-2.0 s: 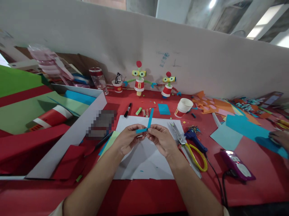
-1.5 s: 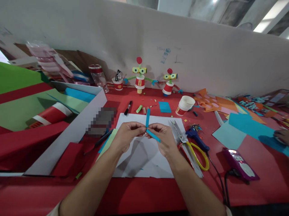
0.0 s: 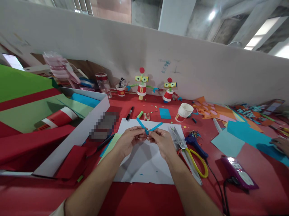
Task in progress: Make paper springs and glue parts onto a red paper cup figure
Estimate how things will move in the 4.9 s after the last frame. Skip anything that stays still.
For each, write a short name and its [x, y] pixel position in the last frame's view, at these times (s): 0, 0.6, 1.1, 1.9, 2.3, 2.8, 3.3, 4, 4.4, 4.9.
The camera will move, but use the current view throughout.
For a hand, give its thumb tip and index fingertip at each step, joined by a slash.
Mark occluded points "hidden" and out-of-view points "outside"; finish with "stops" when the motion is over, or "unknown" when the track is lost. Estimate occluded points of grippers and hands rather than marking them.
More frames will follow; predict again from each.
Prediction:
left hand: [147, 131]/[145, 130] [148, 130]/[145, 130] [148, 131]/[145, 132] [147, 131]/[146, 135] [149, 133]/[149, 132] [148, 130]/[147, 133] [147, 130]/[146, 135] [148, 133]/[146, 134] [150, 133]/[148, 136] [148, 130]/[147, 131]

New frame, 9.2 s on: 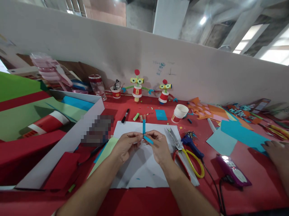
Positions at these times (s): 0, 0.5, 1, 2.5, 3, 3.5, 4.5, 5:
left hand: [145, 137]/[142, 137] [144, 134]/[141, 135] [144, 134]/[143, 135] [144, 133]/[141, 139] [143, 133]/[141, 133] [145, 135]/[143, 134] [146, 134]/[146, 133] [140, 132]/[139, 132]
right hand: [144, 135]/[145, 136] [141, 137]/[142, 133] [143, 134]/[144, 137] [143, 134]/[142, 135] [145, 134]/[144, 136] [145, 134]/[144, 137] [146, 133]/[145, 131] [145, 133]/[144, 130]

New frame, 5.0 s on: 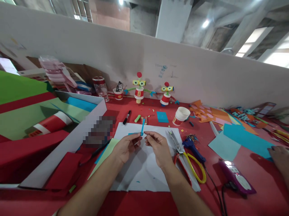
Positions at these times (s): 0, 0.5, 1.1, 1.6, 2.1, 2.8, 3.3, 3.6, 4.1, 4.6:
left hand: [141, 134]/[140, 134] [145, 138]/[144, 137] [145, 139]/[142, 138] [144, 136]/[142, 136] [145, 138]/[141, 138] [144, 136]/[141, 134] [143, 137]/[142, 134] [144, 139]/[141, 136] [144, 137]/[140, 133] [144, 135]/[143, 136]
right hand: [146, 135]/[144, 132] [147, 134]/[146, 135] [142, 138]/[142, 136] [144, 135]/[144, 136] [145, 137]/[145, 139] [146, 136]/[147, 137] [146, 136]/[147, 137] [145, 138]/[146, 139] [142, 140]/[141, 135] [144, 136]/[144, 137]

